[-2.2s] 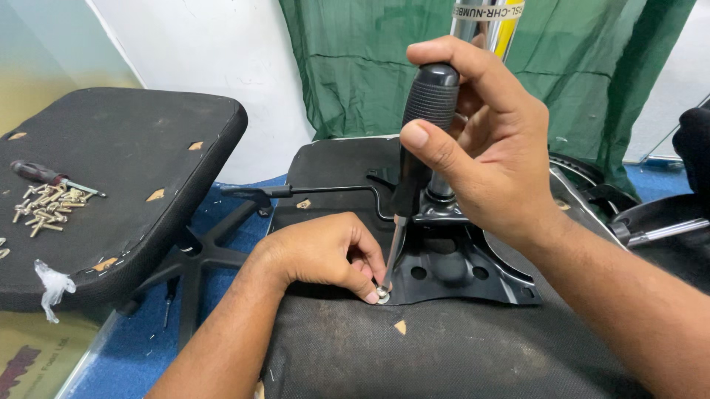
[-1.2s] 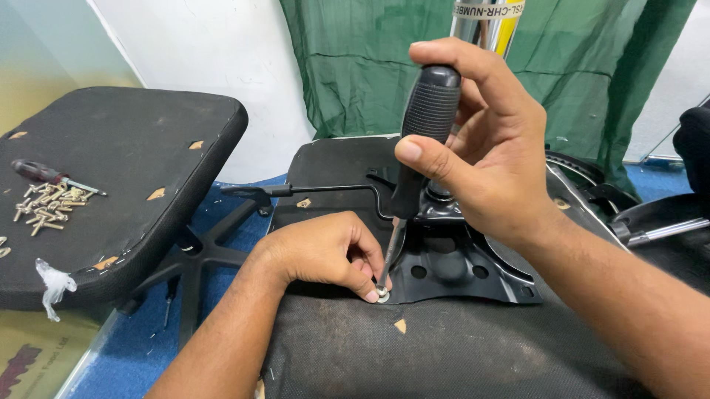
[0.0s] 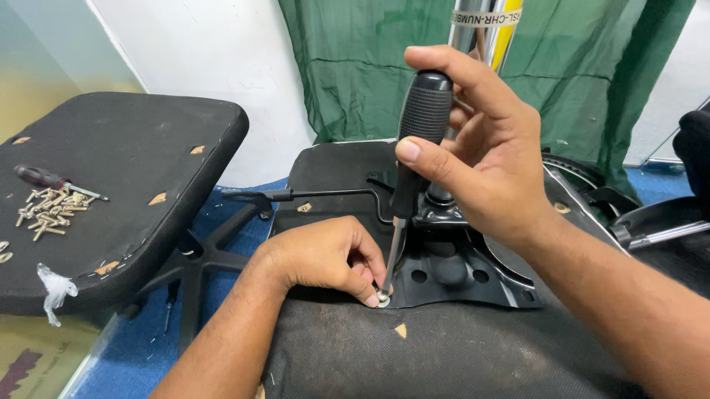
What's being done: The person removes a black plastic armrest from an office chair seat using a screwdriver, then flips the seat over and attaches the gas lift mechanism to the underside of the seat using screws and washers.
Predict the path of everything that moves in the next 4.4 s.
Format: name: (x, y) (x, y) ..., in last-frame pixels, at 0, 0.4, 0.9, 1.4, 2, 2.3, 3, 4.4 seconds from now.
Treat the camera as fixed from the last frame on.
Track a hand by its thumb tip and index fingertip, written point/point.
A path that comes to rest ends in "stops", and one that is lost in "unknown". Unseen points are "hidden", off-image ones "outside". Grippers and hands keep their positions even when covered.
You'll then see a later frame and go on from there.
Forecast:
right hand: (403, 146)/(415, 54) (399, 160)/(412, 59) (419, 161)/(407, 62) (400, 161)/(416, 74) (394, 162)/(410, 62) (403, 167)/(409, 60) (393, 174)/(400, 54) (393, 165)/(405, 58)

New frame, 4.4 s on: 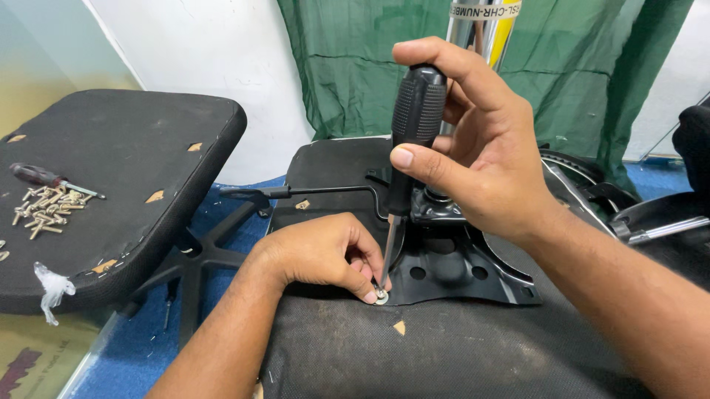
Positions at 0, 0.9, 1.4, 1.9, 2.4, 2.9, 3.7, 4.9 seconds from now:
right hand: (392, 159)/(404, 49) (403, 163)/(406, 57) (408, 179)/(399, 57) (395, 176)/(399, 65) (390, 175)/(404, 64) (398, 170)/(407, 67) (395, 163)/(412, 59) (425, 114)/(416, 68)

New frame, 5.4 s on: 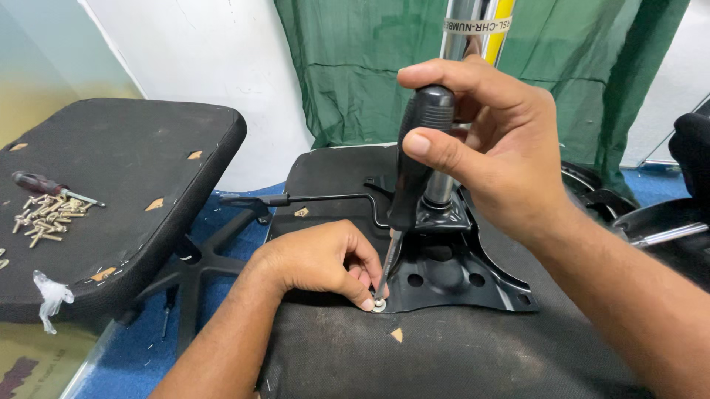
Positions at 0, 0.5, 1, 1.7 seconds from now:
black-handled screwdriver: (412, 182) (393, 181) (385, 179) (397, 172)
left hand: (368, 312)/(377, 298) (363, 310)/(372, 297) (368, 308)/(377, 295) (289, 279)/(302, 274)
right hand: (406, 139)/(404, 81) (404, 179)/(383, 65) (395, 181)/(386, 68) (383, 182)/(398, 61)

